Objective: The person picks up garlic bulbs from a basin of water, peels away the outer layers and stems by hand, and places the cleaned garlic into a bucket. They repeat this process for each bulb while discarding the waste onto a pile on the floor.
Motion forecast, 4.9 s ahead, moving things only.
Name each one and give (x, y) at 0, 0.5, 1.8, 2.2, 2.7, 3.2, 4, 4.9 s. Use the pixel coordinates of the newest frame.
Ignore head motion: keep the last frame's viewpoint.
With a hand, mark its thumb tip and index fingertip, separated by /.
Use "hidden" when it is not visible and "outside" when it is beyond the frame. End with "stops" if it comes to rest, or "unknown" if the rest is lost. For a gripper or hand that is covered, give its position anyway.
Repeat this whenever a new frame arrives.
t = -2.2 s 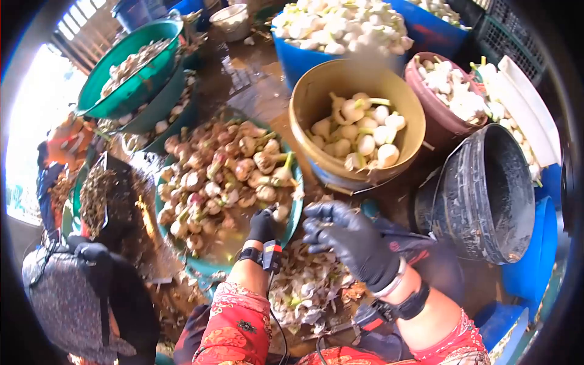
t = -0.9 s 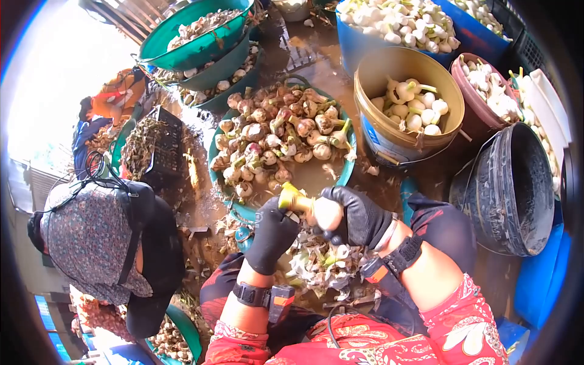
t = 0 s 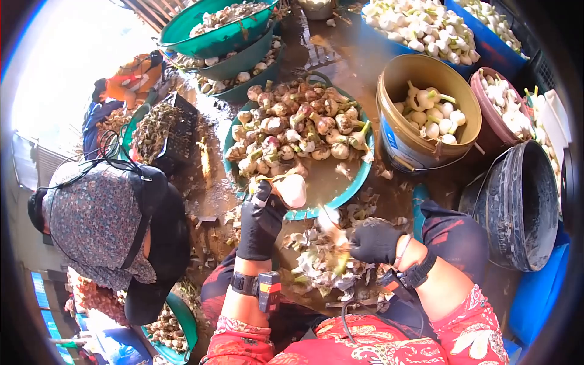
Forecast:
garlic bulb with thick yellowish stem: (292, 190) (414, 124) hidden hidden hidden hidden hidden hidden
tan garlic bulb with green stem: hidden hidden (342, 208) (342, 200) (337, 197) (335, 205) (332, 201) (339, 221)
left hand: (267, 190)/(273, 186) (310, 203)/(311, 195) (323, 209)/(329, 193) (324, 202)/(329, 192) (323, 197)/(324, 191) (316, 204)/(322, 197) (315, 221)/(324, 213) (321, 215)/(324, 205)
right hand: (344, 249)/(348, 239) (432, 142)/(417, 136) (353, 195)/(348, 207) (333, 218)/(348, 183) (327, 215)/(338, 183) (344, 193)/(336, 198) (331, 212)/(327, 195) (339, 203)/(329, 201)

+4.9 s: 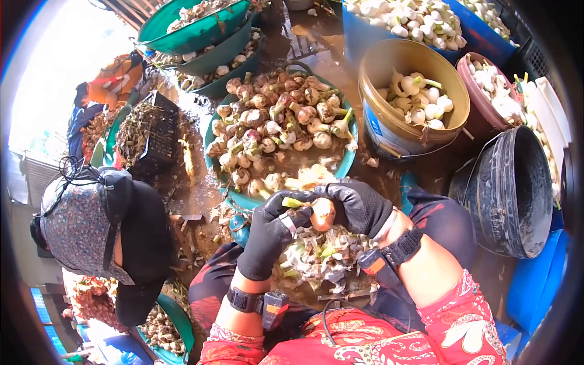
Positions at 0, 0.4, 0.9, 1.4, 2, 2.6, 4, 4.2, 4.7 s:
tan garlic bulb with green stem: (321, 214) (282, 189) hidden hidden hidden hidden hidden hidden hidden
garlic bulb with long pale stem: hidden hidden (316, 170) (329, 168) (329, 197) (337, 187) (352, 204) (346, 196) (358, 180)
left hand: (301, 209)/(304, 198) (266, 196)/(273, 194) (304, 174)/(301, 167) (323, 164)/(325, 166) (305, 196)/(310, 199) (315, 202)/(320, 195) (275, 198)/(283, 197) (316, 214)/(309, 191) (303, 214)/(305, 207)
right hand: (321, 195)/(309, 193) (336, 212)/(331, 195) (418, 127)/(401, 127) (381, 152)/(374, 143) (325, 213)/(321, 182) (350, 164)/(332, 179) (373, 211)/(329, 185) (350, 214)/(331, 176) (366, 179)/(358, 163)

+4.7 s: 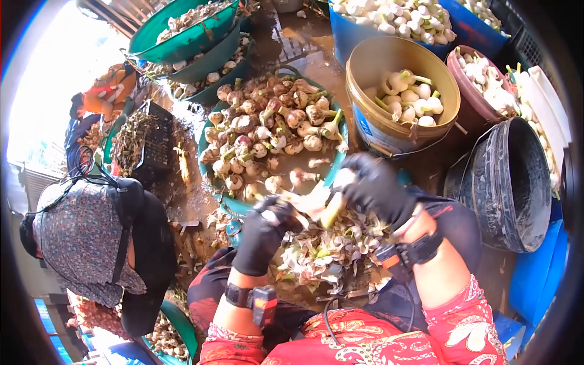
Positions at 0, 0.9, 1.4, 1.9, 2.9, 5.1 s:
small garlic bulb with thin stem: (297, 177) (315, 169) (309, 195) (298, 208) (285, 242) (318, 217)
left hand: (291, 218)/(293, 211) (319, 171)/(319, 165) (299, 218)/(301, 193) (280, 221)/(286, 214) (261, 239)/(263, 223) (297, 231)/(302, 209)
right hand: (349, 181)/(343, 165) (380, 139)/(373, 134) (306, 207)/(300, 185) (291, 223)/(288, 193) (281, 237)/(266, 247) (328, 199)/(314, 209)

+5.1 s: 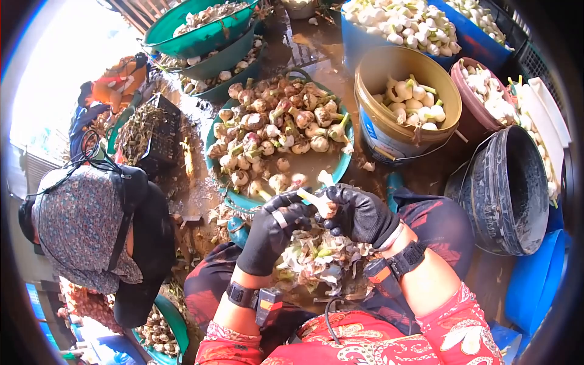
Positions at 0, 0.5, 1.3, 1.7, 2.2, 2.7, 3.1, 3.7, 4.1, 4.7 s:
small garlic bulb with thin stem: (326, 206) (288, 189) (315, 184) (343, 189) (343, 185) (340, 183) (419, 122) hidden hidden hidden
pinkish garlic bulb with stem: (298, 181) (298, 181) (298, 181) (298, 181) (298, 181) (299, 183) (300, 184) (301, 186) (327, 198) (322, 195)
left hand: (304, 219)/(311, 198) (272, 189)/(277, 180) (290, 188)/(302, 181) (334, 207)/(335, 196) (332, 208)/(334, 195) (316, 194)/(319, 180) (372, 140)/(371, 117) (305, 193)/(297, 186) (296, 190)/(312, 190) (297, 206)/(302, 192)
right hand: (337, 188)/(323, 197) (321, 239)/(327, 234) (339, 199)/(341, 193) (356, 188)/(356, 192) (360, 189)/(358, 181) (375, 180)/(377, 185) (368, 188)/(367, 185) (362, 187)/(361, 178) (323, 213)/(324, 175) (323, 202)/(322, 178)

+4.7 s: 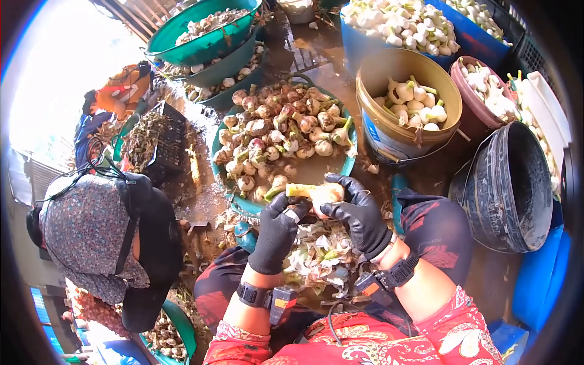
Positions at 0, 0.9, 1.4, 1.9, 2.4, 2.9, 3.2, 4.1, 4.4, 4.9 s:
pinkish garlic bulb with stem: (326, 198) (324, 204) (324, 217) (288, 200) (310, 194) (321, 146) (412, 79) hidden hidden hidden
large garlic bulb with green stem: (279, 182) (279, 182) (279, 182) (279, 182) (279, 182) (279, 182) (279, 182) (318, 200) (317, 202) (320, 207)
left hand: (302, 209)/(306, 195) (303, 208)/(307, 201) (294, 221)/(299, 205) (265, 200)/(274, 194) (287, 204)/(292, 191) (296, 159)/(300, 146) (296, 163)/(293, 154) (293, 207)/(302, 202) (293, 202)/(297, 198) (299, 209)/(304, 203)
right hand: (327, 205)/(325, 181) (324, 208)/(322, 190) (329, 207)/(321, 218) (312, 249)/(306, 237) (323, 206)/(328, 206) (345, 217)/(342, 206) (341, 229)/(347, 227) (318, 221)/(316, 178) (316, 217)/(316, 186) (324, 202)/(316, 189)

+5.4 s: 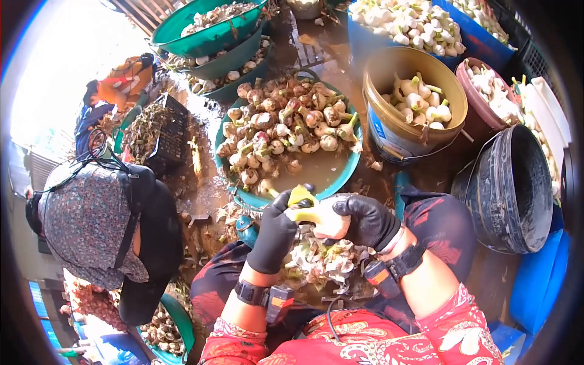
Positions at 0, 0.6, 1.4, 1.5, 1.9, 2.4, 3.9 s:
large garlic bulb with green stem: (331, 218) (335, 225) (317, 205) (316, 210) (315, 213) (317, 202) hidden
left hand: (304, 206)/(309, 191) (315, 218)/(316, 204) (291, 197)/(295, 186) (293, 197)/(295, 185) (298, 199)/(297, 192) (294, 192)/(298, 187) (374, 166)/(374, 155)
right hand: (338, 202)/(322, 208) (331, 206)/(327, 199) (327, 211)/(323, 185) (332, 205)/(320, 190) (328, 225)/(330, 219) (338, 211)/(343, 198) (375, 216)/(381, 204)

